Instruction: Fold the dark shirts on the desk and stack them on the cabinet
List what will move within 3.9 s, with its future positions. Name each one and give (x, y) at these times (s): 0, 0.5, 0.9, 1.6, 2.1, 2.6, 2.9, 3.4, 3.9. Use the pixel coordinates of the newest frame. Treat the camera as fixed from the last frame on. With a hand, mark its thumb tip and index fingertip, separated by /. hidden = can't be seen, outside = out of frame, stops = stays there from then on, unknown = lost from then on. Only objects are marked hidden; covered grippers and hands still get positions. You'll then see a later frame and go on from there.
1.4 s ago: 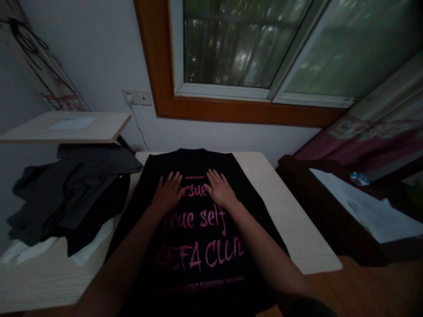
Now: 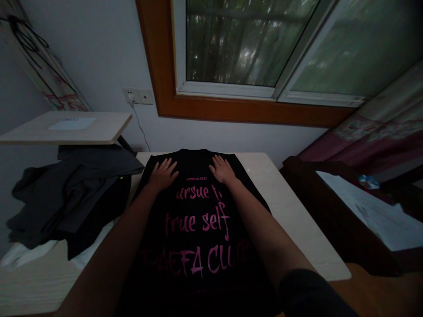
black T-shirt with pink lettering: (196, 227) (196, 227) (196, 227) (196, 227) (196, 230) (205, 228) (204, 228) (202, 229) (196, 228)
left hand: (178, 173)/(176, 163) (177, 170)/(175, 160) (176, 173)/(171, 162) (160, 207)/(164, 194) (154, 210)/(158, 195) (166, 211)/(170, 197) (166, 206)/(169, 193) (206, 185)/(205, 173) (206, 172)/(205, 165)
right hand: (210, 166)/(213, 158) (210, 165)/(215, 157) (215, 173)/(217, 163) (250, 189)/(250, 180) (251, 191)/(254, 185) (259, 189)/(262, 182) (261, 192)/(264, 195) (230, 199)/(232, 198) (220, 208)/(223, 207)

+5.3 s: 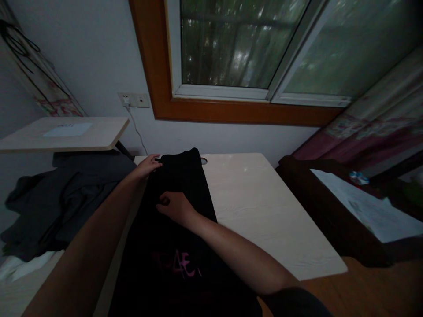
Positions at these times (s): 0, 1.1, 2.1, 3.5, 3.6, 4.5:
left hand: (164, 164)/(162, 156) (158, 157)/(156, 153) (166, 167)/(170, 161) (150, 194)/(147, 180) (150, 193)/(148, 180) (160, 166)/(158, 159)
right hand: (157, 207)/(158, 202) (140, 204)/(145, 203) (173, 185)/(172, 177) (205, 203)/(202, 192) (205, 203)/(201, 195) (207, 173)/(205, 168)

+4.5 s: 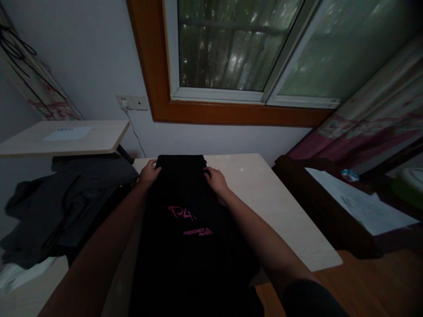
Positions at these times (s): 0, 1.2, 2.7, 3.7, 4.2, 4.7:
left hand: (160, 168)/(158, 161) (159, 163)/(163, 162) (179, 221)/(189, 205) (159, 244)/(164, 236) (148, 233)/(154, 233) (159, 189)/(160, 183)
right hand: (207, 174)/(204, 169) (209, 183)/(205, 183) (203, 233)/(198, 223) (235, 265)/(229, 261) (226, 239)/(226, 243) (209, 186)/(208, 179)

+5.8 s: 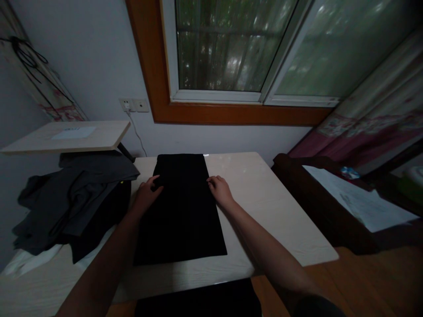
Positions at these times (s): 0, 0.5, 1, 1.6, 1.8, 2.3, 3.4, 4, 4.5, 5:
left hand: (162, 187)/(159, 176) (159, 211)/(162, 197) (158, 213)/(162, 194) (157, 186)/(160, 179) (155, 195)/(157, 189) (155, 228)/(161, 212) (154, 188)/(151, 188) (152, 180)/(150, 180) (183, 183)/(182, 173) (165, 180)/(164, 172)
right hand: (211, 184)/(207, 181) (192, 217)/(189, 214) (161, 251)/(154, 247) (154, 249)/(146, 249) (147, 258)/(142, 258) (167, 246)/(159, 247) (204, 253)/(194, 229) stops

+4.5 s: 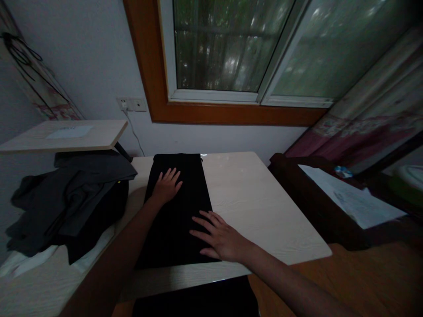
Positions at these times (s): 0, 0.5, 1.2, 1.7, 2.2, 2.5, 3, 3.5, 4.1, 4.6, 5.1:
black T-shirt with pink lettering: (176, 209) (175, 208) (177, 209) (181, 223) (180, 222) (179, 222) (180, 222) (180, 222) (182, 220) (183, 209) (183, 199)
left hand: (181, 183)/(180, 173) (163, 180)/(162, 171) (153, 190)/(151, 183) (154, 209)/(153, 202) (170, 184)/(173, 174) (170, 183)/(171, 172) (152, 187)/(156, 178) (141, 209)/(157, 199) (146, 229)/(160, 222) (148, 217)/(156, 210) (151, 207)/(158, 199)
right hand: (202, 254)/(191, 232) (202, 254)/(192, 232) (203, 197)/(201, 187) (211, 216)/(207, 208) (191, 190)/(191, 177) (177, 185)/(179, 174) (203, 180)/(202, 172) (216, 202)/(209, 188) (212, 222)/(205, 221) (216, 202)/(216, 207) (214, 204)/(212, 189)

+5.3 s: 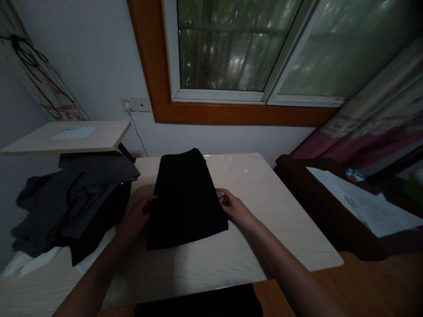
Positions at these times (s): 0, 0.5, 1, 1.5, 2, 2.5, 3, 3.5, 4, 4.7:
black T-shirt with pink lettering: (186, 202) (187, 209) (188, 222) (189, 217) (188, 220) (188, 229) stops
left hand: (151, 210)/(157, 197) (147, 221)/(159, 213) (149, 243)/(165, 235) (161, 192)/(161, 191) (161, 202)/(161, 200) (165, 197)/(160, 197) (157, 195)/(157, 190) (159, 194)/(158, 191) (157, 193)/(154, 192) (158, 193)/(158, 189)
right hand: (218, 206)/(215, 191) (221, 215)/(215, 195) (226, 233)/(214, 227) (215, 189)/(215, 191) (216, 197)/(219, 196) (213, 193)/(215, 188) (216, 191)/(215, 185) (215, 190)/(214, 185) (217, 190)/(215, 187) (213, 199)/(212, 183)

